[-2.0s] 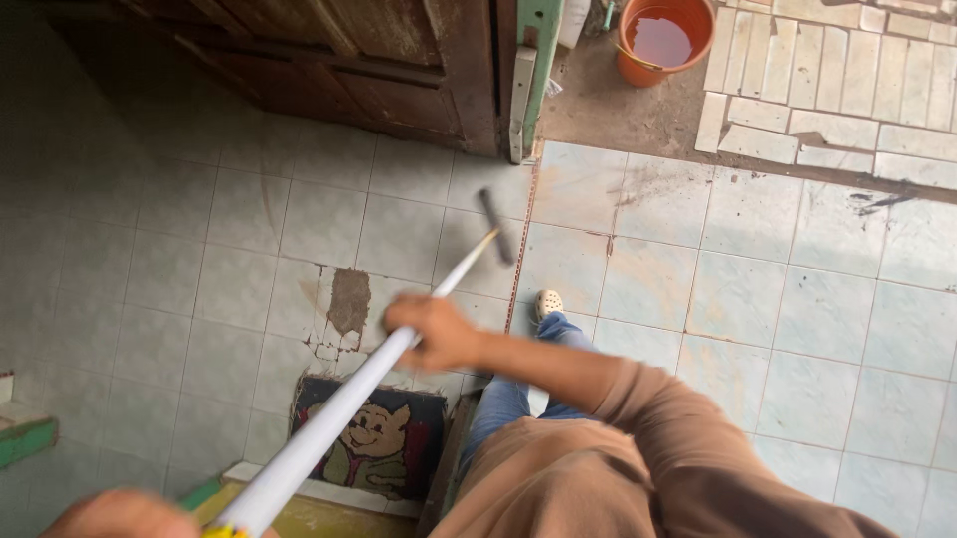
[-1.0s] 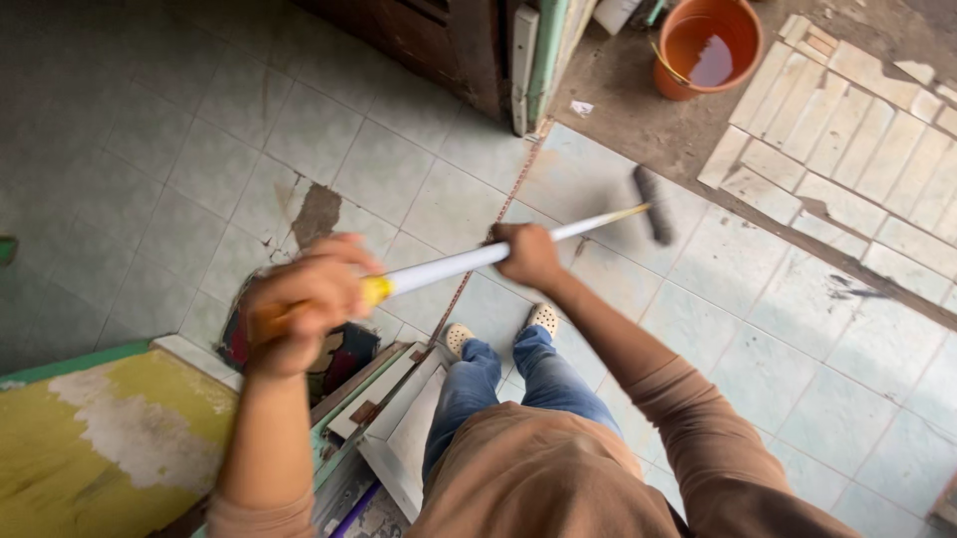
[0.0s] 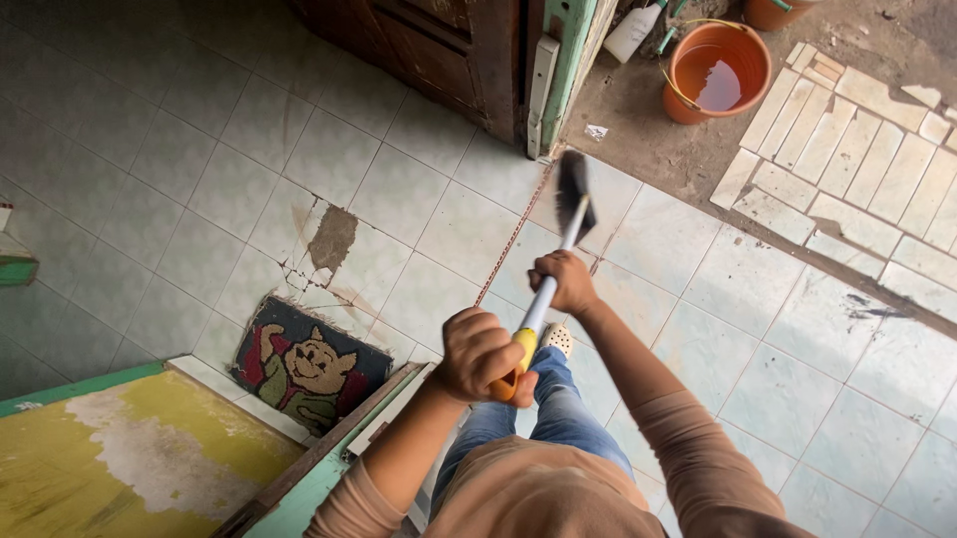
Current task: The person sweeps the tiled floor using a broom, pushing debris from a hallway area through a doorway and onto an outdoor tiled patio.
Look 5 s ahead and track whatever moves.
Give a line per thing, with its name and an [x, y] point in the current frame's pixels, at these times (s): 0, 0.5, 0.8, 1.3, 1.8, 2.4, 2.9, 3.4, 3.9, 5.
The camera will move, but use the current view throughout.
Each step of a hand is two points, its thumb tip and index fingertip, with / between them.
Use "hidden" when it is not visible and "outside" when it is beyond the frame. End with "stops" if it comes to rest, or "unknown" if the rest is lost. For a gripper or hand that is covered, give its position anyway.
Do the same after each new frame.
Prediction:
white-handled broom with black bristles: [547, 288] [381, 315] [404, 193] [665, 166] [763, 121] [687, 213] [464, 402] [650, 330] [671, 462] [889, 390]
left hand: [533, 367]/[513, 350] [257, 449]/[263, 424] [439, 245]/[414, 255] [680, 150]/[661, 153] [850, 133]/[838, 124] [601, 261]/[568, 277] [542, 477]/[510, 498] [611, 410]/[599, 404] outside outside
right hand: [533, 277]/[544, 280] [372, 310]/[402, 299] [379, 208]/[397, 209] [610, 189]/[619, 190] [680, 131]/[689, 144] [617, 216]/[635, 213] [419, 397]/[435, 392] [623, 308]/[630, 304] [586, 406]/[605, 413] [797, 347]/[805, 350]

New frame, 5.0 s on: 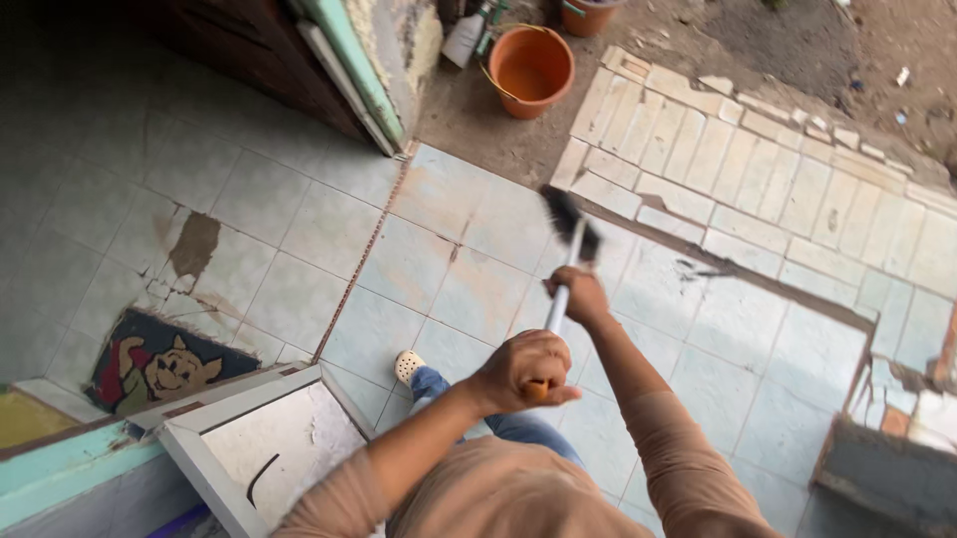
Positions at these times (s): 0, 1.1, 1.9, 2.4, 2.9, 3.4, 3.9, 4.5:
white-handled broom with black bristles: [562, 294] [121, 301] outside [43, 118] [309, 152] outside outside outside
left hand: [574, 396]/[545, 383] outside outside outside [160, 165]/[173, 177] outside outside outside
right hand: [544, 284]/[553, 288] [177, 330]/[185, 320] outside [95, 159]/[110, 157] [301, 198]/[305, 192] outside outside [38, 94]/[52, 84]

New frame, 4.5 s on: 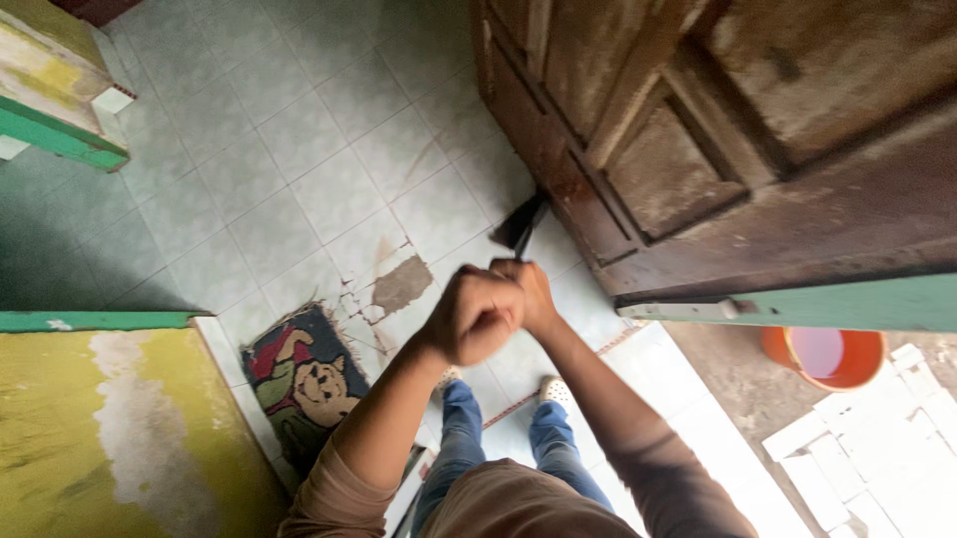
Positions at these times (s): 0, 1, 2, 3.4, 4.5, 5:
white-handled broom with black bristles: [519, 254] [328, 314] outside outside [561, 343] [729, 529]
left hand: [506, 316]/[499, 324] [178, 357]/[231, 372] outside [308, 34]/[307, 36] [521, 334]/[503, 349] outside
right hand: [482, 298]/[493, 285] [332, 342]/[325, 323] [206, 35]/[205, 23] [325, 38]/[319, 49] [538, 320]/[551, 323] [668, 467]/[675, 477]

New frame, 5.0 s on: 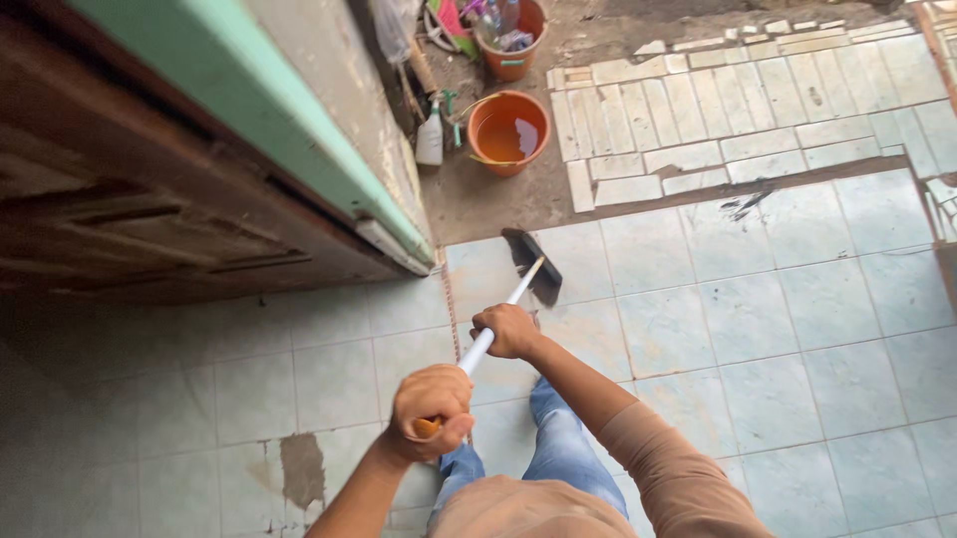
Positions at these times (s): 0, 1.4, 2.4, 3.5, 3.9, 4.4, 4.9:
white-handled broom with black bristles: [486, 336] [581, 94] [751, 18] outside [897, 133] outside outside
left hand: [471, 415]/[451, 420] [598, 141]/[576, 132] [796, 68]/[780, 47] outside outside/[956, 46] outside outside
right hand: [474, 338]/[486, 336] [560, 115]/[568, 118] [698, 49]/[711, 46] [846, 100]/[856, 116] [816, 161]/[815, 174] [913, 13]/[922, 24] outside

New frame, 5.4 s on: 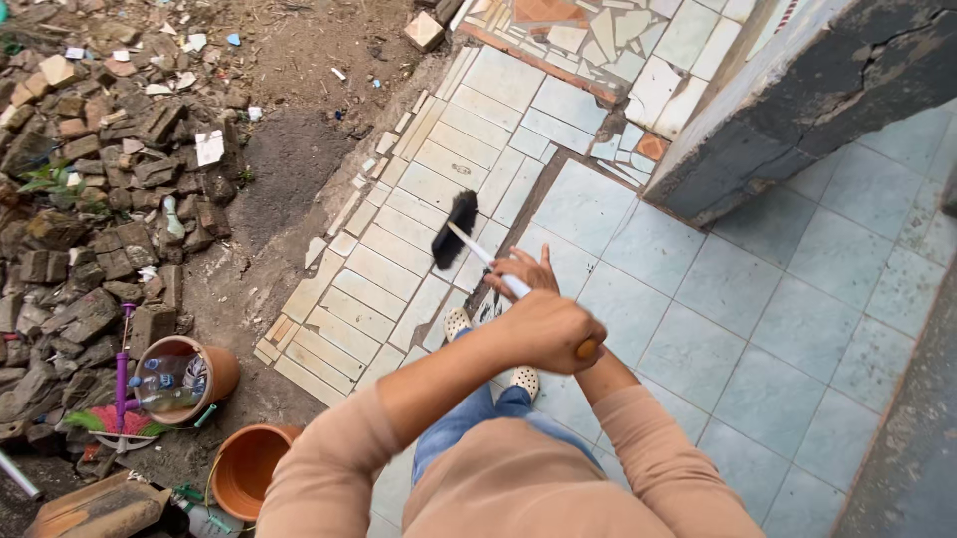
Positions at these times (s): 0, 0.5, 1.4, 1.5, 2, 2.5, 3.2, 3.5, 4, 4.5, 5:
white-handled broom with black bristles: [508, 279] [522, 220] [472, 39] outside [503, 2] outside outside [426, 71] [280, 272] [262, 334] [44, 373]
left hand: [589, 361]/[577, 353] [543, 312]/[514, 287] [522, 18]/[496, 17] outside [585, 7]/[572, 8] outside outside [496, 30]/[488, 46] [181, 248]/[217, 295] [249, 341]/[265, 349] outside
right hand: [490, 288]/[494, 276] [509, 249]/[527, 244] [460, 109]/[474, 102] [483, 81]/[497, 65] [486, 41]/[490, 30] [552, 11]/[564, 11] [457, 85]/[468, 73] [420, 119]/[421, 113] [344, 312]/[325, 316] [309, 352]/[311, 337] [177, 387]/[169, 386]

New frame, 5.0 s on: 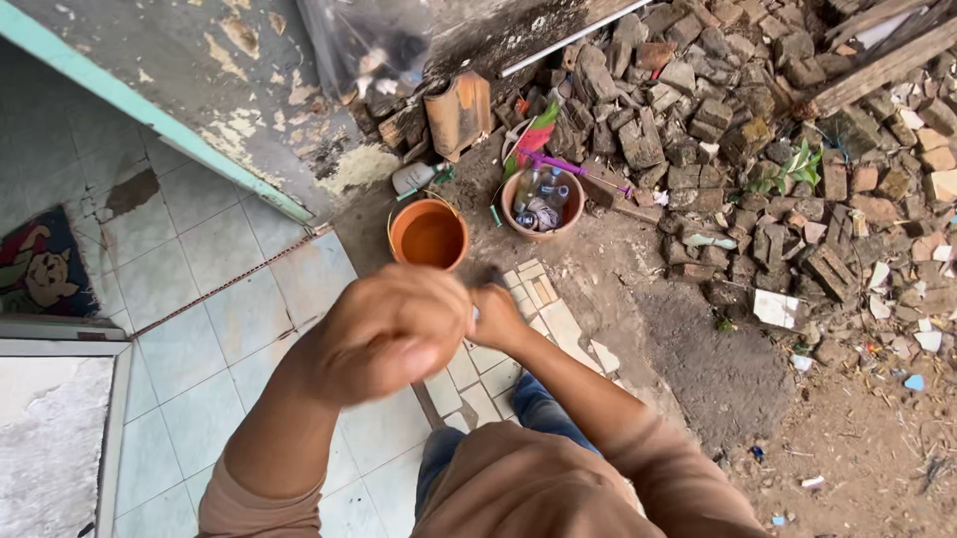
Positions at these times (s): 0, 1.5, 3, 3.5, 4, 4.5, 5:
white-handled broom with black bristles: [474, 315] [610, 239] [611, 271] [658, 353] [629, 411] [716, 464] [698, 432]
left hand: [426, 347]/[417, 355] [587, 282]/[586, 280] [586, 251]/[565, 257] [611, 357]/[605, 356] [639, 518]/[631, 497] outside [728, 523]/[710, 520]
right hand: [455, 324]/[463, 312] [582, 259]/[590, 263] [569, 285]/[573, 292] [630, 354]/[633, 351] [579, 379]/[585, 391] [642, 426]/[650, 429] [648, 407]/[647, 400]

